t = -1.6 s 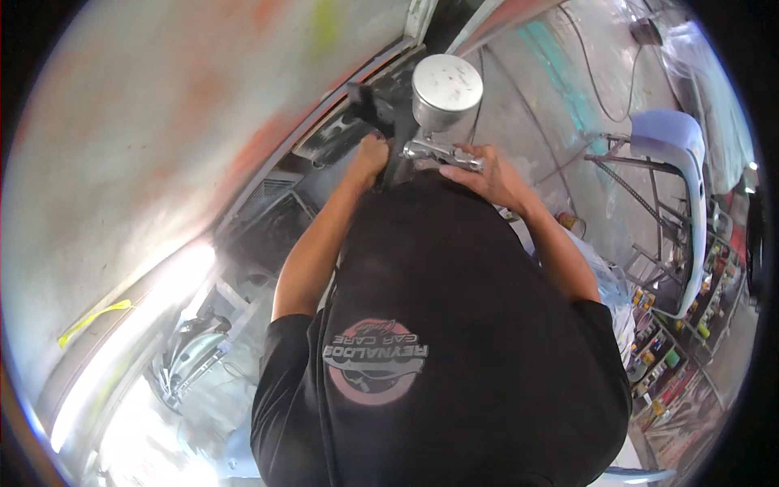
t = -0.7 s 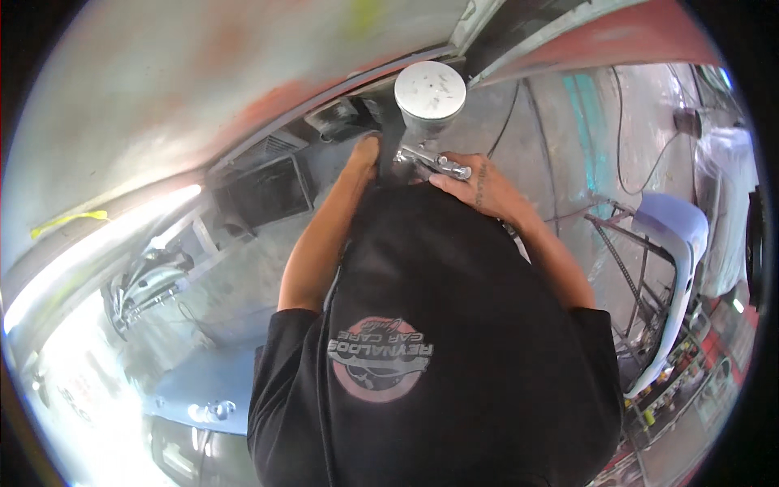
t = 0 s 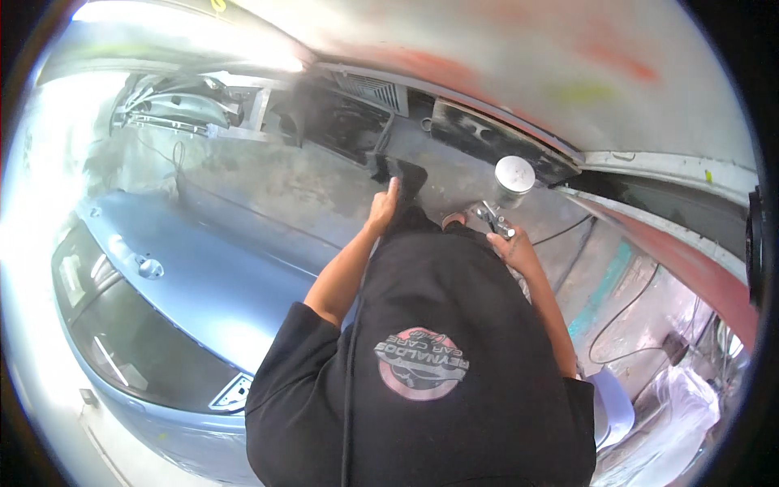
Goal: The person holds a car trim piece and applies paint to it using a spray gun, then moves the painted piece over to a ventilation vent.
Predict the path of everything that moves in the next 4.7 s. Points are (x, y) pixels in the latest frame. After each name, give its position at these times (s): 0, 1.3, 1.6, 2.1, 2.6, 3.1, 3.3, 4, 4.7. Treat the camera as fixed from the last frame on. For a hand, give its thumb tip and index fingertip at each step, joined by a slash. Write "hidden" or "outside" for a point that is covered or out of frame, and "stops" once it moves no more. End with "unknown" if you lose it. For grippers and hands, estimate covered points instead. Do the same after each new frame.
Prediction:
metal spray gun with paint cup: (502, 203) (476, 203) (473, 203) (464, 199) (462, 205) (465, 204) (464, 202) (464, 202) (463, 194)
large black plastic mud flap: (399, 177) (378, 115) (359, 120) (337, 115) (314, 93) (304, 93) (304, 95) (305, 97) (323, 138)
left hand: (394, 180)/(394, 205) (400, 122)/(393, 126) (391, 136)/(381, 136) (342, 134)/(332, 128) (317, 111)/(312, 104) (298, 106)/(295, 99) (296, 108)/(292, 101) (292, 113)/(290, 106) (325, 177)/(322, 172)
right hand: (490, 235)/(496, 232) (470, 221)/(474, 220) (466, 221)/(471, 223) (458, 217)/(464, 217) (456, 223)/(462, 223) (456, 222)/(462, 222) (455, 220)/(461, 221) (456, 219)/(461, 221) (464, 220)/(470, 220)

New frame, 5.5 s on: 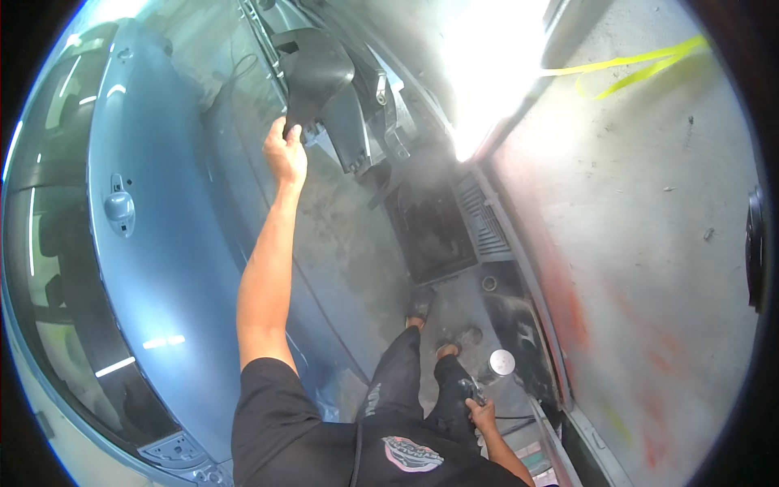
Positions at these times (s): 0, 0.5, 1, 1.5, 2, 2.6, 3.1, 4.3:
metal spray gun with paint cup: (484, 377) (482, 377) (486, 377) (491, 384) (485, 393) (489, 377) (492, 380) (491, 360)
large black plastic mud flap: (314, 71) (351, 47) (354, 63) hidden hidden (292, 83) stops
angular black plastic mud flap: (389, 183) (389, 183) (389, 183) (389, 183) (389, 173) (313, 312) (205, 76) (209, 43)
left hand: (297, 126)/(289, 116) (332, 93)/(321, 85) (325, 99)/(313, 92) (384, 238)/(376, 229) (386, 196)/(382, 182) (351, 336)/(331, 329) (261, 98)/(253, 93) (255, 98)/(246, 95)
right hand: (467, 401)/(471, 403) (465, 399)/(469, 401) (468, 399)/(470, 399) (471, 401)/(474, 405) (471, 405)/(470, 405) (472, 396)/(476, 400) (469, 396)/(472, 400) (463, 385)/(466, 387)

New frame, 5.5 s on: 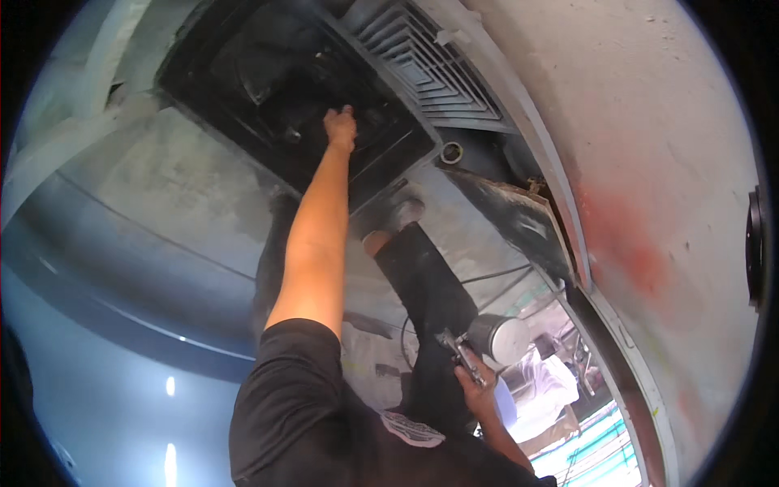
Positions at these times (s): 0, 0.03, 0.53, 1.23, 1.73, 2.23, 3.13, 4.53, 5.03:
metal spray gun with paint cup: (478, 345) (480, 345) (480, 312) (478, 310) (489, 340) (507, 366) (521, 399) stops
curved black plastic trim piece: (298, 107) (302, 107) (304, 206) (393, 252) (411, 286) (499, 330) (520, 343) (521, 360) (524, 371)
left hand: (355, 107)/(351, 112) (353, 108)/(349, 112) (354, 243)/(341, 215) (379, 313)/(382, 289) (409, 330)/(412, 319) (451, 362)/(460, 354) (502, 357)/(497, 353) (503, 376)/(503, 365) (511, 382)/(511, 375)
right hand: (457, 372)/(464, 355) (457, 371)/(464, 353) (455, 345)/(459, 339) (446, 326)/(452, 324) (471, 344)/(467, 344) (477, 380)/(471, 377) (501, 416)/(497, 405) (496, 404)/(492, 399) (507, 403)/(503, 398)

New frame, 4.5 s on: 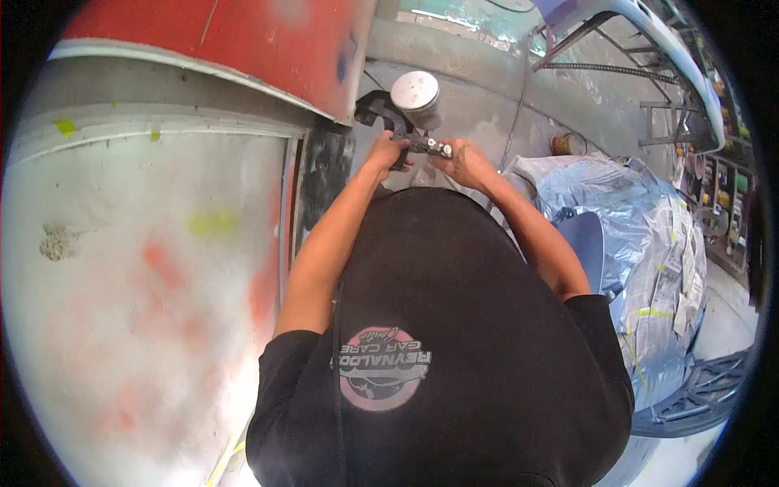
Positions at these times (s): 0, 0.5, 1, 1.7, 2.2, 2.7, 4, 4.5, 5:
metal spray gun with paint cup: (420, 121) (423, 98) (409, 70) (403, 67) (405, 71) (396, 81) (385, 86) (391, 87) (394, 90)
curved black plastic trim piece: (382, 119) (390, 105) (402, 118) (394, 121) (399, 121) (372, 103) (373, 112) (371, 103) (380, 109)
left hand: (408, 142)/(403, 138) (401, 142)/(398, 136) (382, 155)/(387, 140) (368, 158)/(374, 144) (375, 157)/(382, 144) (381, 126)/(382, 125) (395, 118)/(396, 118) (392, 112)/(387, 115) (393, 111)/(393, 116)
right hand: (432, 162)/(438, 155) (427, 137)/(434, 130) (410, 105)/(419, 102) (407, 103)/(415, 100) (412, 108)/(422, 106) (405, 117)/(416, 113) (395, 122)/(403, 116) (401, 126)/(410, 123) (403, 131)/(410, 128)

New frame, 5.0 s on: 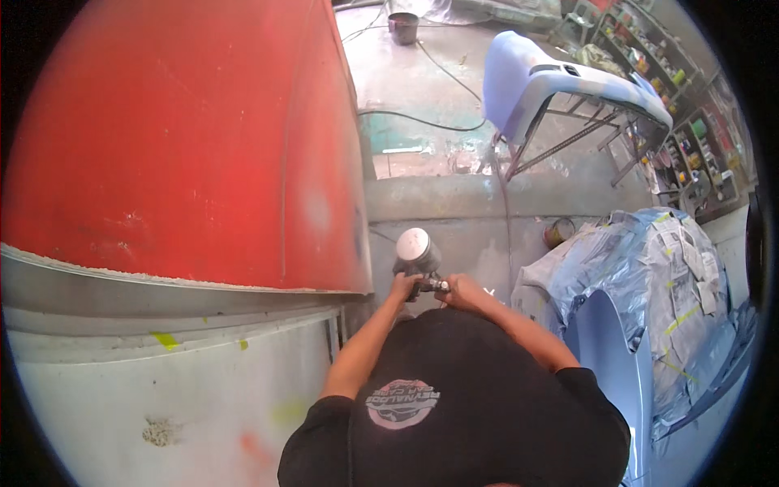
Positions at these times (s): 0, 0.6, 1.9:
metal spray gun with paint cup: (421, 264) (429, 273) (439, 258)
left hand: (419, 277)/(420, 281) (429, 291)/(424, 289) (423, 288)/(407, 272)

